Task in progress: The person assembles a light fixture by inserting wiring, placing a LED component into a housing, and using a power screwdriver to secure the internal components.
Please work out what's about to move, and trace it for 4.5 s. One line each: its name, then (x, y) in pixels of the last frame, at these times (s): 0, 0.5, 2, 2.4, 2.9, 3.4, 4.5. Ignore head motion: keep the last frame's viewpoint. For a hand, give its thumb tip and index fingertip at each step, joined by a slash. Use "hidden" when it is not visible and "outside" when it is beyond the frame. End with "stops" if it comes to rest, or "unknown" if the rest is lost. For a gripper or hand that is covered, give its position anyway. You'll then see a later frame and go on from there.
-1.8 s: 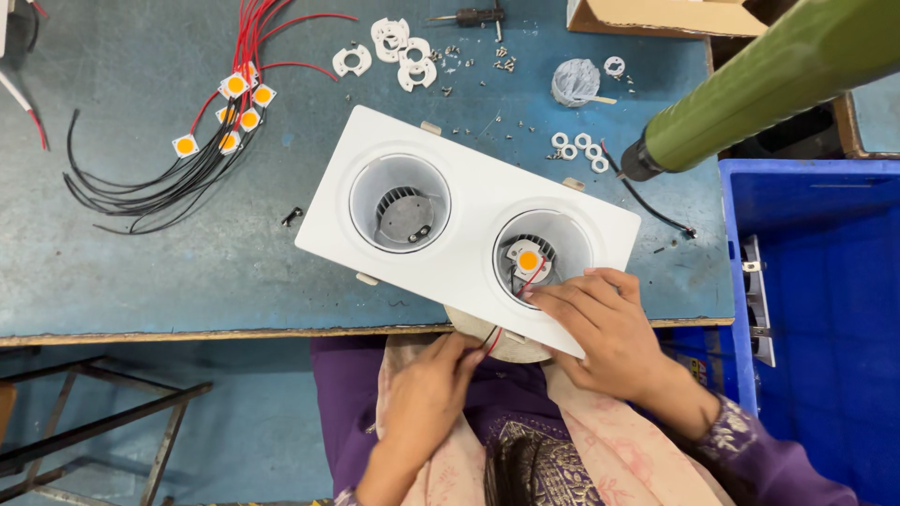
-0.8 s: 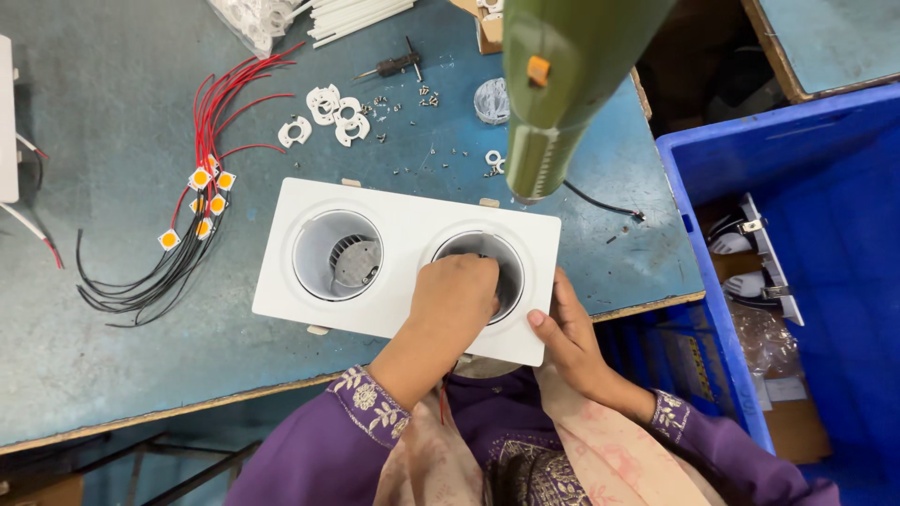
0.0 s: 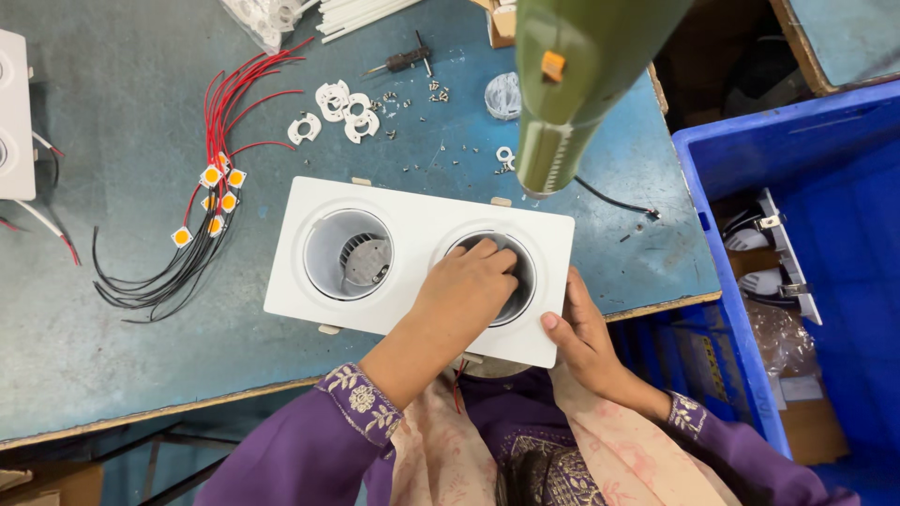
left hand: (500, 295)/(504, 295) (508, 288)/(509, 287) (493, 353)/(475, 284) (477, 342)/(478, 272) (462, 342)/(484, 280) (446, 322)/(467, 311) (465, 333)/(501, 302)

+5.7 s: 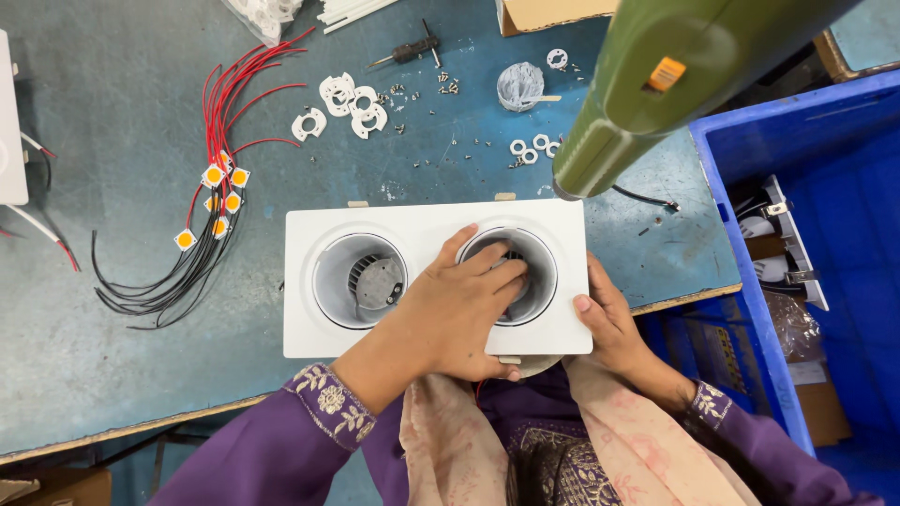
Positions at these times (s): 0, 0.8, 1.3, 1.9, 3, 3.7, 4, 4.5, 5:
white twin-socket light housing: (436, 280) (433, 282) (436, 280) (429, 283) (415, 279) (460, 265) (484, 263) (461, 268) (453, 243)
left hand: (513, 376)/(516, 284) (504, 361)/(519, 285) (488, 366)/(503, 303) (484, 363)/(500, 301) (403, 389)/(383, 339) (335, 350)/(335, 344) (378, 327)/(366, 313) (368, 323)/(353, 324) (343, 312)/(349, 308)
right hand: (578, 298)/(564, 253) (577, 301)/(562, 252) (577, 302)/(563, 255) (577, 301)/(566, 253) (626, 227)/(604, 210) (403, 34)/(390, 21) outside outside outside

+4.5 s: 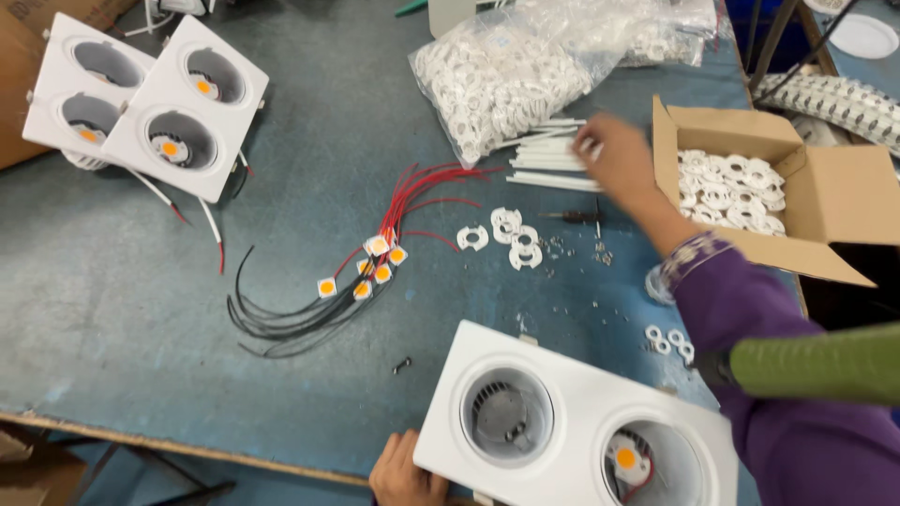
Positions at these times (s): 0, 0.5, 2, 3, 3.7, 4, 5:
white twin-socket light housing: (577, 433) (579, 408) (602, 468) stops
LED module with white holder and wires: (626, 458) (626, 458) (641, 439) (650, 458) stops
left hand: (446, 442)/(428, 435) (439, 423)/(441, 420) outside outside outside outside outside
right hand: (576, 140)/(584, 137) outside outside outside outside outside outside

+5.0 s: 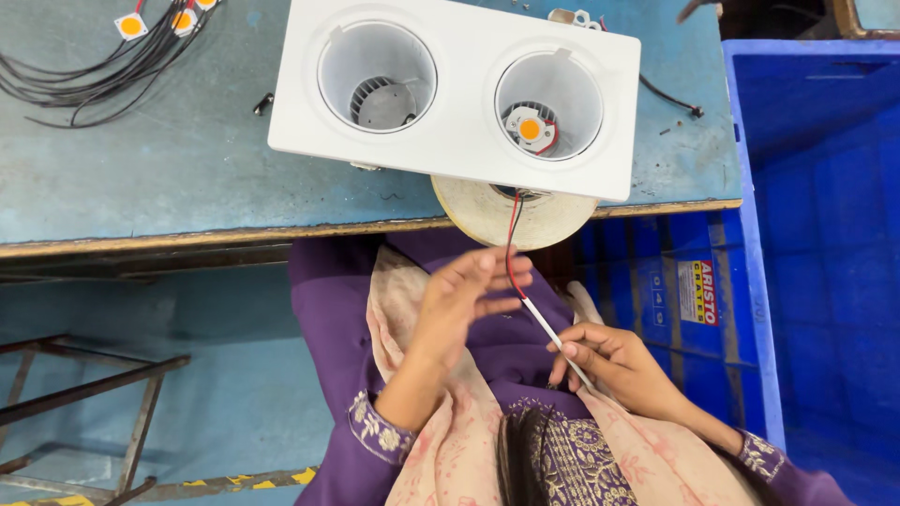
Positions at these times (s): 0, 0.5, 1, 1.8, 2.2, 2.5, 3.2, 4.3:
white twin-socket light housing: (458, 91) (458, 91) (458, 91) (480, 99) (472, 79) (467, 63) (452, 80) (455, 64)
LED module with white holder and wires: (529, 129) (518, 126) (530, 126) (538, 142) (529, 137) (524, 149) (519, 166) (515, 134)
thin white wire sleeve: (555, 342) (537, 304) (525, 297) hidden hidden hidden hidden hidden
left hand: (495, 263)/(517, 255) (515, 242)/(531, 247) (516, 269)/(522, 259) (521, 215)/(509, 204) (491, 211)/(491, 209) (483, 224)/(495, 231) (483, 249)/(473, 232) (480, 224)/(474, 214)
right hand: (568, 349)/(552, 354) (549, 313)/(532, 316) (591, 258)/(586, 262) (535, 202)/(538, 143) (517, 215)/(522, 150) (525, 240)/(519, 150) (520, 228)/(526, 184) (511, 230)/(512, 167)

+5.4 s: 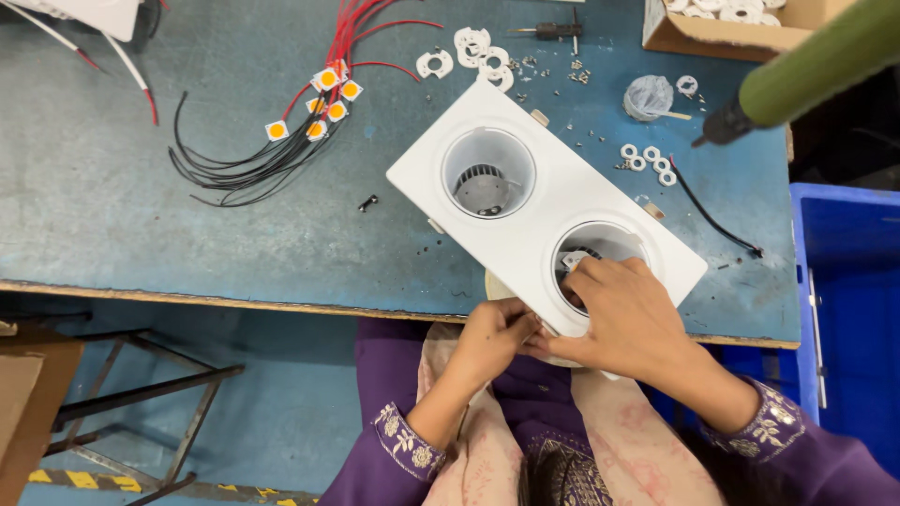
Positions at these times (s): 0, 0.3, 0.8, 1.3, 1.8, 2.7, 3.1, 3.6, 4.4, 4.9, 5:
white twin-socket light housing: (543, 216) (538, 215) (532, 229) (512, 255) (515, 247) (514, 243) (518, 235) (518, 230) (512, 240) stops
left hand: (536, 314)/(548, 319) (534, 315)/(527, 301) (527, 343)/(525, 329) (531, 356)/(525, 332) (524, 363)/(517, 348) (523, 353)/(515, 343) (540, 353)/(504, 313) (526, 308)/(543, 271) (541, 293)/(549, 284) (544, 298)/(547, 295) (546, 300)/(547, 299)
right hand: (550, 343)/(571, 293) (542, 338)/(569, 290) (565, 350)/(569, 297) (568, 363)/(564, 302) (573, 349)/(572, 305) (569, 347)/(563, 303) (569, 351)/(570, 300) (591, 359)/(590, 302) (613, 346)/(586, 311) (605, 339)/(583, 303) (602, 342)/(581, 303)

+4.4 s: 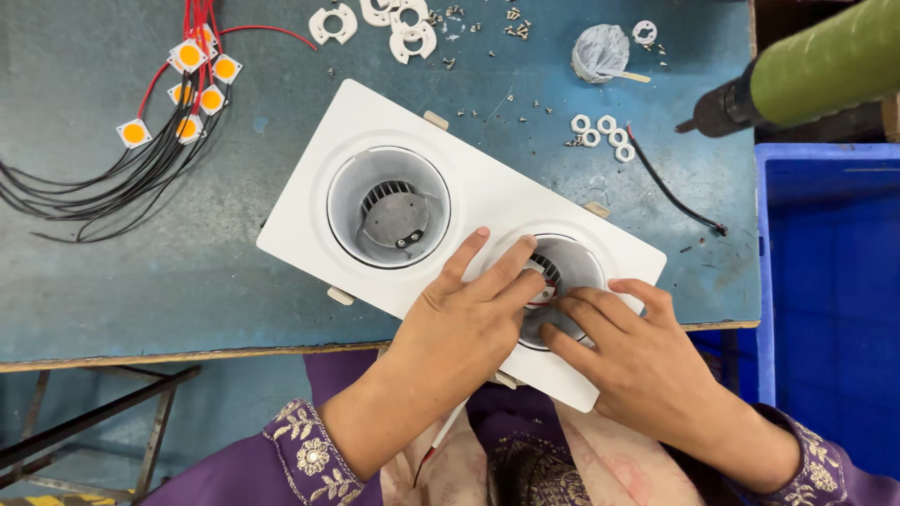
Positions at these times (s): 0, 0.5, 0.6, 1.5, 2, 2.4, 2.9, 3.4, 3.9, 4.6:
white twin-socket light housing: (463, 247) (461, 244) (461, 244) (468, 243) (464, 243) (474, 233) stops
thin white wire sleeve: (450, 420) (450, 420) (450, 420) (450, 420) (450, 420) (477, 374) (478, 365) (476, 360) (479, 352) (441, 415)
left hand: (497, 316)/(507, 302) (501, 323)/(505, 316) (504, 326)/(505, 321) (497, 329)/(504, 315) (437, 379)/(435, 355) (461, 384)/(465, 369) (474, 380)/(465, 379) (475, 375)/(460, 377) (474, 367)/(456, 371) (516, 394)/(542, 275)
right hand: (581, 366)/(551, 331) (572, 359)/(546, 324) (569, 363)/(545, 324) (593, 368)/(582, 329) (576, 361)/(566, 331) (589, 348)/(553, 314) (577, 344)/(545, 313) (572, 342)/(542, 313) (573, 341)/(545, 312) (583, 349)/(543, 313)

